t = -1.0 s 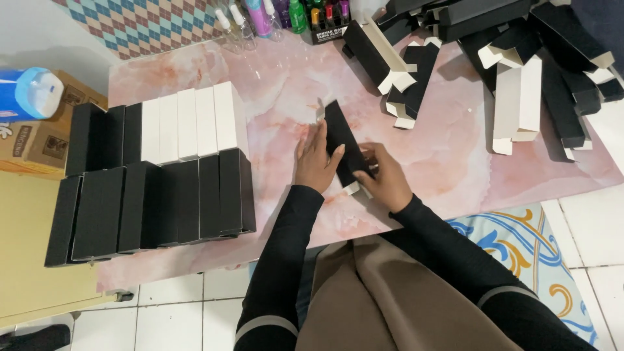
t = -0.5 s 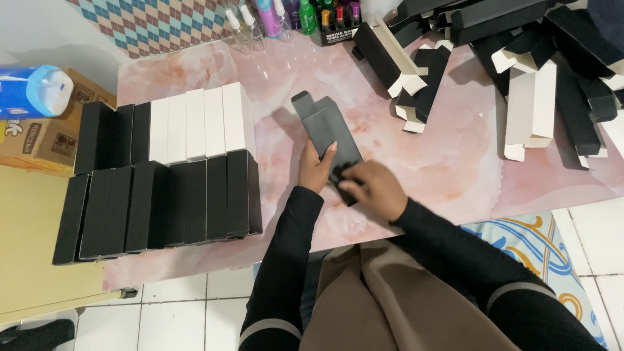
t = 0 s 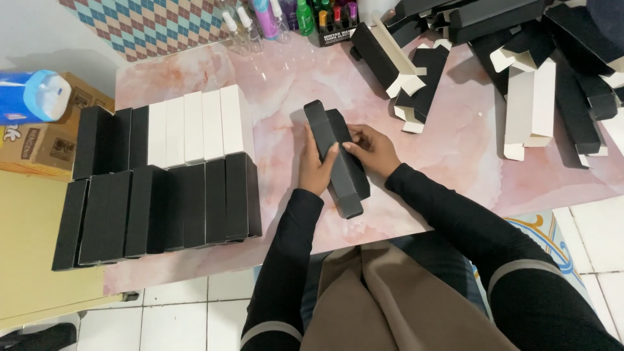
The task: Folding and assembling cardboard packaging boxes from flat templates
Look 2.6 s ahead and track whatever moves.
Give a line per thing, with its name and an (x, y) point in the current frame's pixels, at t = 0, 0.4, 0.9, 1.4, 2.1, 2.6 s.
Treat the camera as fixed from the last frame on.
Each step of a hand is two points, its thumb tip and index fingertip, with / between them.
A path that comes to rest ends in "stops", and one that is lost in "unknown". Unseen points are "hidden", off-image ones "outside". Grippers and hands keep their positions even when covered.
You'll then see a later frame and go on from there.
black cardboard box template: (337, 159) (343, 162) (348, 176) (349, 180) (346, 185) (350, 191)
left hand: (334, 145)/(304, 123) (341, 146)/(316, 118) (336, 149)/(325, 133) (336, 147)/(331, 137) (333, 147)/(332, 140) (337, 149)/(337, 149)
right hand: (344, 144)/(348, 127) (346, 146)/(348, 148) (351, 140)/(351, 123) (347, 136)/(346, 129) (344, 137)/(340, 131) (347, 144)/(355, 150)

